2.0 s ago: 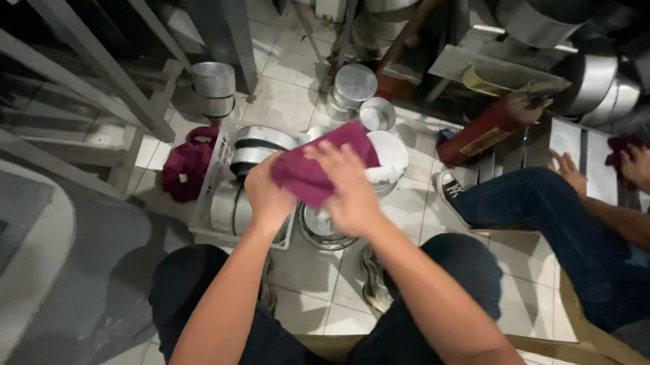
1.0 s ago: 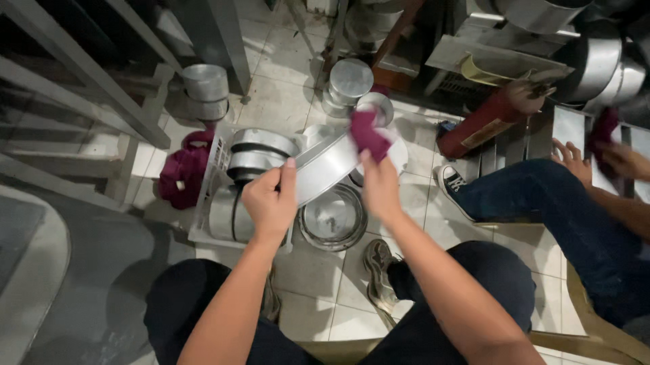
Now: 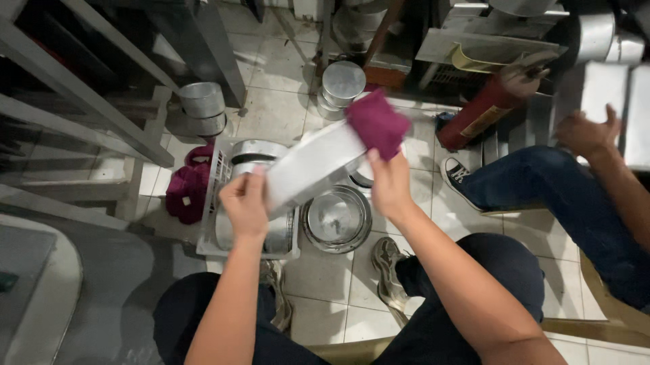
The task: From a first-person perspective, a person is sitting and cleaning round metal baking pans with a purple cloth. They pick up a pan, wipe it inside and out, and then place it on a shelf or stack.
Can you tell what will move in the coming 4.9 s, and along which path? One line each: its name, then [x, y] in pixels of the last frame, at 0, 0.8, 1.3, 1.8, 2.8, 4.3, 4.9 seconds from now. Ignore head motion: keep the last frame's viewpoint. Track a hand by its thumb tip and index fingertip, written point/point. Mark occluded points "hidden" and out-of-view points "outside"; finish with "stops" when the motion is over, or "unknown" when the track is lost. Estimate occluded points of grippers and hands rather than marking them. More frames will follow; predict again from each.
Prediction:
large round metal baking pan: [315, 165] [335, 176] [330, 184] [325, 178] [323, 182] [315, 294] [321, 285]
purple cloth: [378, 124] [400, 131] [337, 175] [332, 175] [327, 175] [348, 248] [370, 237]
left hand: [262, 164]/[262, 195] [266, 166]/[275, 174] [303, 169]/[304, 191] [295, 169]/[292, 200] [289, 172]/[288, 196] [280, 279]/[280, 310] [262, 273]/[267, 297]
right hand: [373, 151]/[366, 135] [409, 127]/[400, 132] [320, 212]/[341, 210] [334, 201]/[314, 171] [328, 206]/[324, 188] [340, 275]/[354, 249] [375, 262]/[375, 237]

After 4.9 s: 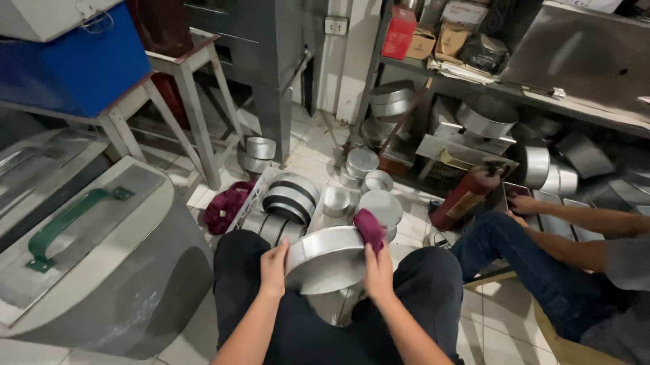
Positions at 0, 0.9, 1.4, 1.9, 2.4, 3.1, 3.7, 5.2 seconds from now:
large round metal baking pan: [327, 260] [315, 236] [321, 244] [324, 242] [319, 248] [330, 259] [330, 265] [348, 248]
purple cloth: [369, 229] [352, 234] [340, 262] [339, 250] [354, 229] [359, 235] [341, 245] [385, 231]
left hand: [287, 242]/[285, 261] [264, 233]/[283, 235] [274, 242]/[292, 239] [275, 236]/[291, 241] [281, 239]/[295, 250] [308, 248]/[309, 271] [308, 250]/[305, 271] [336, 247]/[324, 269]
right hand: [370, 245]/[372, 233] [352, 250]/[354, 234] [329, 274]/[321, 260] [333, 264]/[324, 243] [352, 245]/[357, 222] [354, 251]/[361, 233] [340, 263]/[336, 244] [387, 248]/[391, 235]

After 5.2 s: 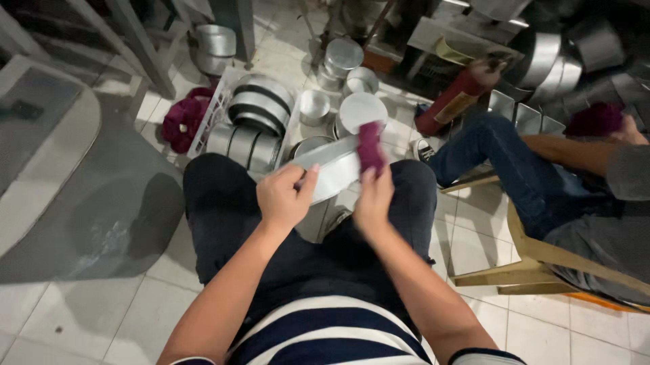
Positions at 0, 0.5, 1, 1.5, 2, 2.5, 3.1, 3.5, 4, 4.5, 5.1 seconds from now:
large round metal baking pan: [327, 169] [316, 173] [328, 175] [322, 172] [315, 177] [327, 179] [334, 112] [319, 129] [322, 52] [322, 79] [322, 99]
purple cloth: [371, 147] [353, 173] [398, 159] [342, 186] [373, 163] [380, 158] [376, 66] [354, 75] [347, 49] [345, 71] [356, 74]
left hand: [314, 168]/[300, 194] [309, 174]/[296, 199] [328, 177]/[308, 199] [319, 173]/[304, 197] [312, 171]/[300, 204] [306, 168]/[292, 203] [284, 92]/[278, 132] [274, 129]/[281, 159] [272, 42]/[287, 64] [272, 72]/[286, 79] [276, 82]/[291, 101]
right hand: [372, 167]/[377, 151] [337, 202]/[343, 170] [391, 180]/[385, 164] [335, 223]/[321, 192] [379, 177]/[374, 155] [378, 175]/[378, 163] [391, 86]/[380, 71] [366, 85]/[361, 85] [345, 86]/[331, 56] [342, 94]/[340, 66] [346, 98]/[348, 69]

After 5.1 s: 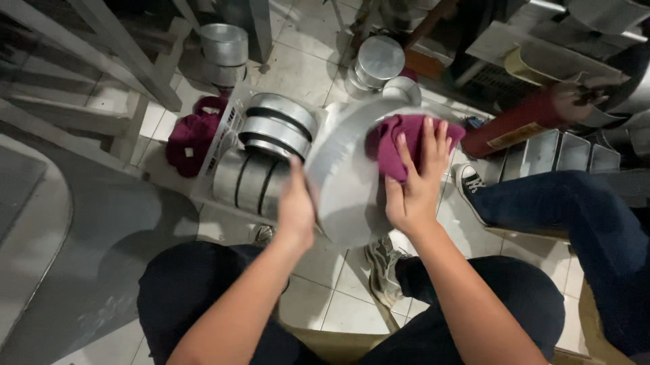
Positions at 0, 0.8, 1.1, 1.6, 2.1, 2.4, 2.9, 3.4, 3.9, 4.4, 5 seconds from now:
large round metal baking pan: [357, 172] [360, 155] [362, 186] [364, 180] [364, 184] [364, 171] [366, 171] [362, 171] [356, 169] [355, 166] [372, 156]
purple cloth: [408, 142] [342, 198] [405, 156] [421, 150] [421, 144] [410, 138] [417, 125] [422, 131] [402, 135] [417, 132] [417, 135]
left hand: [295, 157]/[315, 165] [288, 136]/[298, 156] [314, 169]/[333, 187] [315, 159]/[332, 172] [315, 164]/[335, 179] [313, 170]/[320, 206] [308, 162]/[313, 205] [308, 157]/[305, 200] [304, 155]/[303, 193] [293, 152]/[290, 185] [278, 133]/[303, 134]
right hand: [390, 170]/[397, 135] [338, 228]/[321, 200] [390, 183]/[393, 146] [392, 170]/[421, 128] [401, 168]/[436, 131] [426, 158]/[433, 128] [424, 149]/[422, 139] [426, 159]/[420, 137] [410, 168]/[409, 149] [430, 143]/[413, 134] [455, 148]/[444, 149]

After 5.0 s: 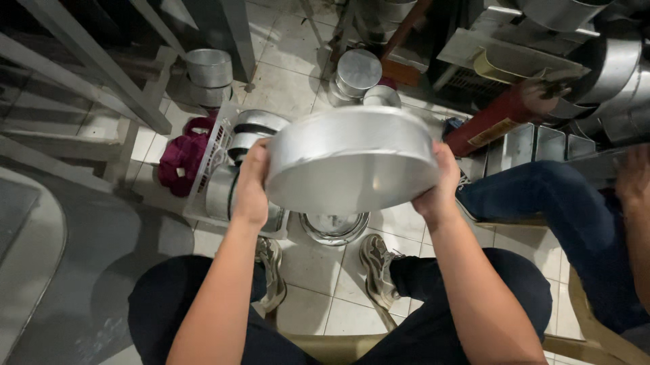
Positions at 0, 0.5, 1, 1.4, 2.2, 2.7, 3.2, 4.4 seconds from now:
large round metal baking pan: [351, 160] [344, 178] [323, 174] [334, 162] [346, 178] [349, 191] [343, 188] [335, 150]
purple cloth: [393, 137] [392, 139] [366, 144] [389, 134] [366, 151] [383, 155] [385, 156] [326, 186]
left hand: [259, 144]/[283, 144] [300, 158]/[293, 186] [285, 158]/[283, 192] [277, 155]/[279, 190] [287, 159]/[304, 174] [303, 164]/[321, 182] [297, 171]/[315, 193] [275, 156]/[301, 165]
right hand: [429, 147]/[421, 149] [408, 143]/[397, 150] [366, 171]/[371, 150] [389, 146]/[392, 131] [348, 178]/[349, 157] [366, 172]/[386, 144] [370, 170]/[390, 140] [323, 221]/[314, 194]

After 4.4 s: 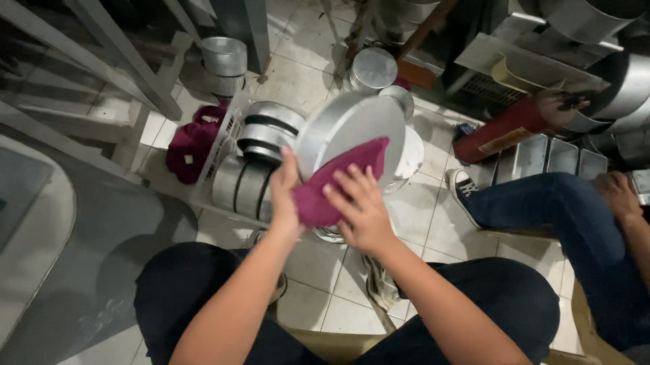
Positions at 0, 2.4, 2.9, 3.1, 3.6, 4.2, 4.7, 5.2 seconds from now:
large round metal baking pan: [348, 147] [345, 197] [343, 197] [349, 192] [371, 182] [347, 167] [354, 163] [340, 167]
purple cloth: [337, 182] [392, 170] [392, 172] [402, 167] [409, 166] [362, 166] [368, 166] [383, 148]
right hand: [332, 217]/[324, 190] [376, 170]/[392, 192] [379, 170]/[397, 196] [389, 165]/[407, 193] [401, 165]/[408, 187] [372, 189]/[361, 163] [350, 204]/[345, 175] [384, 176]/[377, 159]

